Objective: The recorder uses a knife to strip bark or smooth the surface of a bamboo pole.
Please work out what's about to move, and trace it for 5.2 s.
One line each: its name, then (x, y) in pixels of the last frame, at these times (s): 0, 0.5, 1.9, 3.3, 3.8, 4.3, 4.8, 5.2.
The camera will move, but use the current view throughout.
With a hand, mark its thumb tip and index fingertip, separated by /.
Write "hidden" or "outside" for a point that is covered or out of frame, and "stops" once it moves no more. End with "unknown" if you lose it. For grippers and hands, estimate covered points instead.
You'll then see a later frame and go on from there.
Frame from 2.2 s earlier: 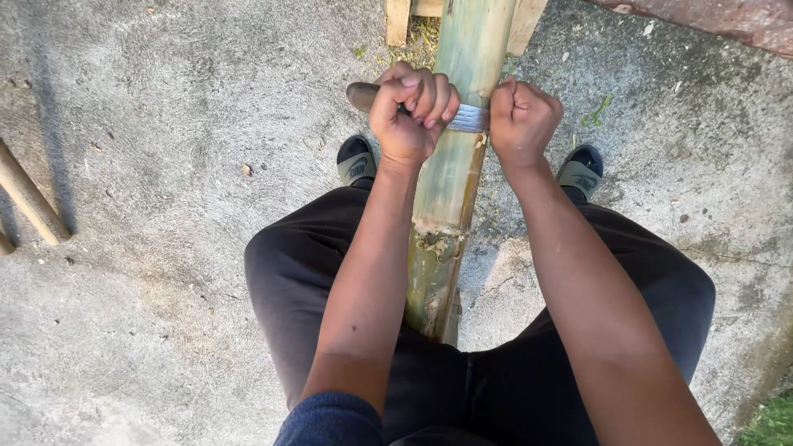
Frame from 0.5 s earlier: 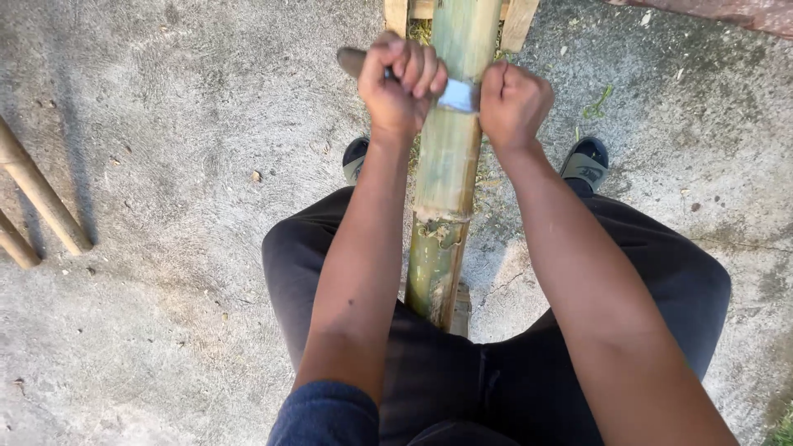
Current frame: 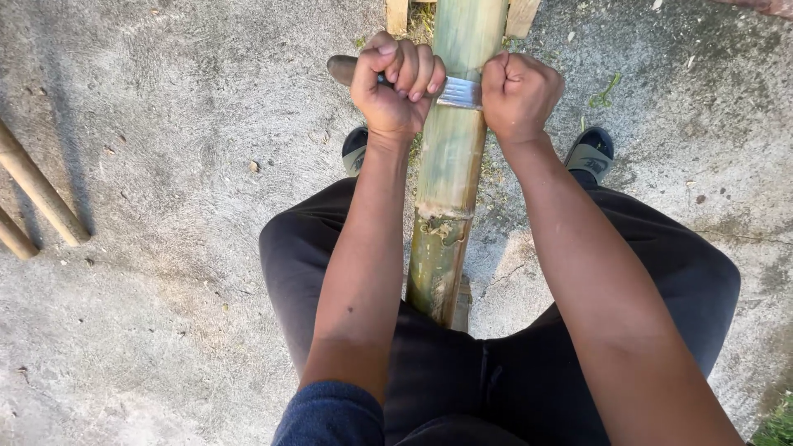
knife with dark wooden handle: (446, 90) (440, 173) (426, 177) (446, 63) (443, 106) (436, 213) (437, 79) (428, 146)
left hand: (387, 46)/(387, 76) (383, 144)/(384, 166) (367, 144)/(372, 169) outside/(397, 37) (399, 64)/(394, 93) (404, 192)/(402, 214) (389, 22)/(387, 58) (371, 116)/(373, 143)
right hand: (498, 52)/(504, 83) (485, 140)/(489, 167) (473, 141)/(473, 171) (501, 27)/(491, 56) (490, 64)/(491, 99) (474, 175)/(476, 203) (486, 40)/(482, 65) (476, 102)/(475, 127)

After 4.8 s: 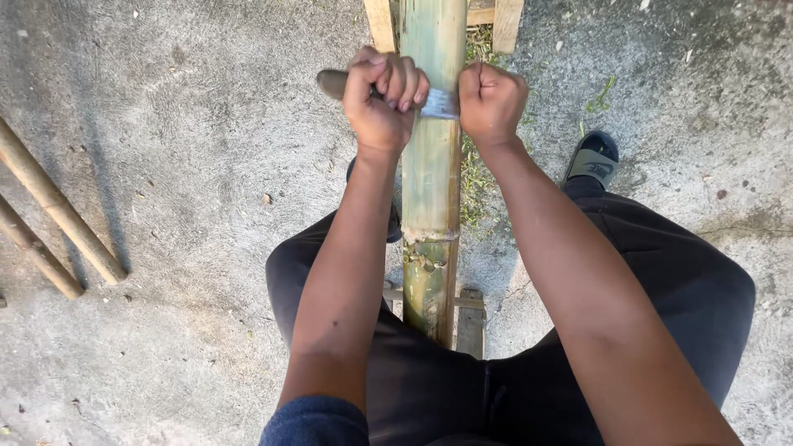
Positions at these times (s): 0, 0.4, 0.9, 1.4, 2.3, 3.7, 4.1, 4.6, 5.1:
knife with dark wooden handle: (428, 102) (423, 161) (425, 200) (435, 180) (443, 117) (437, 185) (440, 106) (437, 123) (436, 180)
left hand: (377, 57)/(379, 88) (367, 138)/(372, 161) (372, 181)/(376, 202) (382, 152)/(387, 177) (390, 80)/(390, 110) (384, 162)/(387, 183) (387, 52)/(396, 95) (384, 89)/(389, 120) (389, 155)/(391, 182)
right hand: (471, 64)/(470, 87) (466, 119)/(468, 142) (468, 158)/(471, 185) (482, 144)/(488, 174) (491, 79)/(492, 110) (482, 149)/(488, 177) (488, 70)/(490, 101) (486, 81)/(491, 108) (482, 144)/(486, 169)

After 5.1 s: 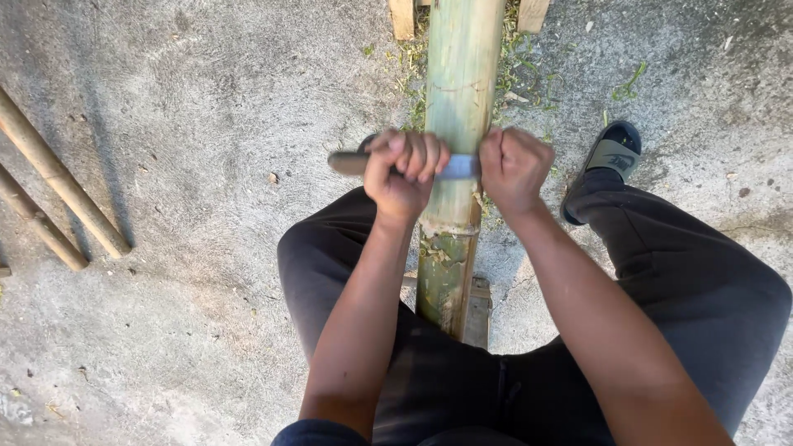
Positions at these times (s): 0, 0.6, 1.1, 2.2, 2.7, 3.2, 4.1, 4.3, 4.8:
knife with dark wooden handle: (445, 166) (438, 149) (445, 180) (446, 208) (447, 184) (443, 209) (444, 194) (447, 185) (463, 131)
left hand: (397, 140)/(398, 168) (393, 122)/(392, 154) (404, 166)/(404, 189) (395, 180)/(395, 205) (405, 158)/(405, 188) (393, 174)/(396, 204) (391, 168)/(396, 194) (392, 152)/(399, 180) (417, 86)/(418, 121)
right hand: (494, 128)/(497, 155) (486, 110)/(488, 138) (487, 147)/(488, 176) (490, 171)/(486, 195) (494, 152)/(495, 178) (490, 173)/(490, 201) (488, 172)/(491, 182) (492, 158)/(497, 176) (511, 97)/(511, 126)

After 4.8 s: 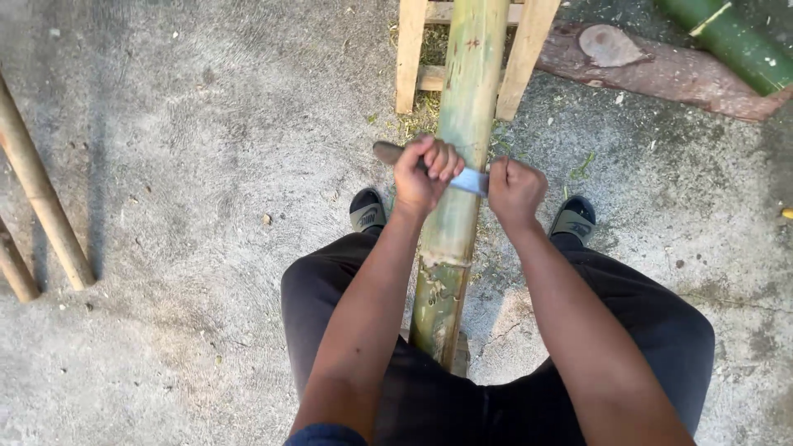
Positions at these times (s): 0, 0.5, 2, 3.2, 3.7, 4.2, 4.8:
knife with dark wooden handle: (460, 177) (454, 148) (439, 233) (447, 207) (441, 256) (449, 125) (445, 213)
left hand: (425, 135)/(423, 163) (433, 111)/(425, 137) (407, 209)/(404, 235) (418, 180)/(415, 205) (417, 238)/(409, 263) (425, 75)/(419, 108) (416, 185)/(409, 210)
right hand: (500, 154)/(499, 178) (489, 117)/(486, 142) (472, 207)/(469, 228) (477, 178)/(473, 199) (470, 226)/(468, 245) (490, 98)/(487, 127) (479, 186)/(478, 209)

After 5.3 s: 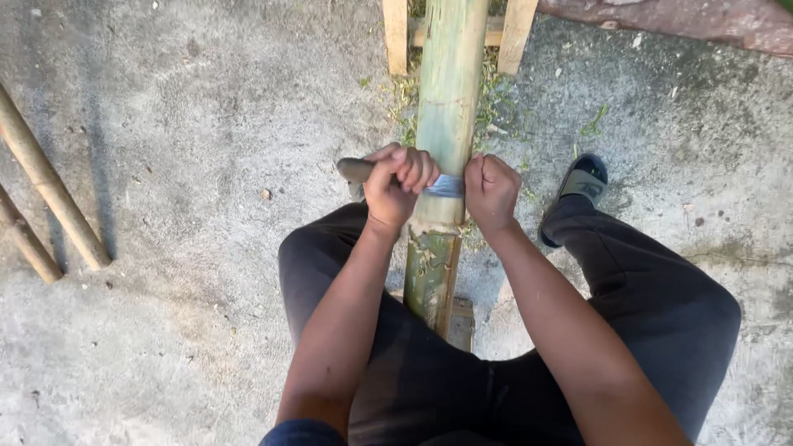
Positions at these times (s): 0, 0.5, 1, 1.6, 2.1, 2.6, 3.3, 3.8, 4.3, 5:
knife with dark wooden handle: (435, 183) (432, 226) (440, 202) (438, 206) (444, 213) (450, 220) (634, 101) (616, 87) (602, 101) (625, 106)
thick pale green bamboo pole: (444, 164) (444, 164) (444, 164) (444, 164) (444, 164) (444, 164) (467, 108) (498, 31) (498, 35) (499, 108)
left hand: (402, 163)/(401, 191) (395, 196)/(395, 217) (402, 181)/(401, 205) (403, 183)/(402, 209) (408, 186)/(408, 207) (422, 188)/(421, 209) (483, 193)/(414, 157) (486, 217)/(482, 182) (456, 191)/(507, 178) (528, 220)/(470, 180)
right hand: (475, 163)/(476, 187) (472, 190)/(475, 210) (476, 186)/(478, 205) (477, 189)/(478, 211) (485, 187)/(483, 209) (487, 203)/(488, 224) (619, 125)/(599, 151) (608, 118)/(585, 140) (592, 133)/(574, 154) (633, 135)/(608, 170)

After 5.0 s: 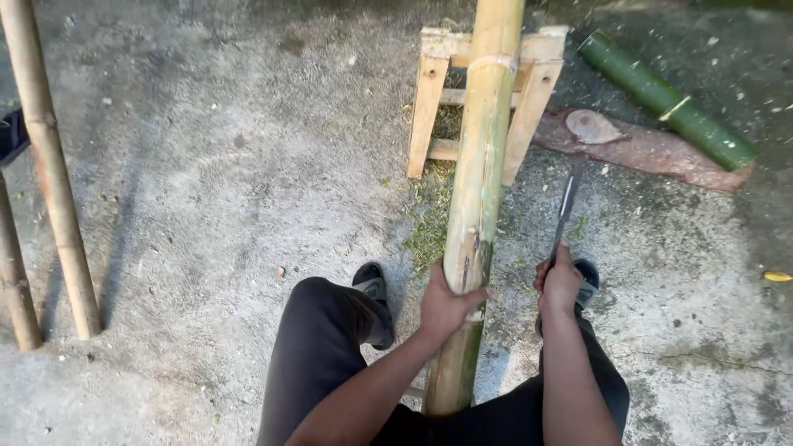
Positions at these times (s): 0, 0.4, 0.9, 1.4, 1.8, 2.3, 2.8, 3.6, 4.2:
knife with dark wooden handle: (563, 219) (521, 228) (496, 225) (493, 211) (497, 210) (493, 217) (485, 203) (487, 219) (487, 208)
thick pale green bamboo pole: (475, 204) (469, 187) (497, 216) stops
left hand: (494, 294)/(447, 258) (480, 269)/(452, 247) (498, 234)/(489, 217) (497, 198)/(468, 225) (500, 188)/(482, 213) (483, 201)/(471, 226) (416, 177)/(437, 181) (425, 187)/(435, 213) (430, 185)/(437, 207)
right hand: (569, 241)/(553, 266) (533, 249)/(521, 269) (521, 226)/(534, 248) (521, 179)/(532, 198) (521, 183)/(530, 203) (519, 184)/(530, 204) (518, 176)/(528, 197) (522, 191)/(531, 213) (519, 181)/(534, 204)

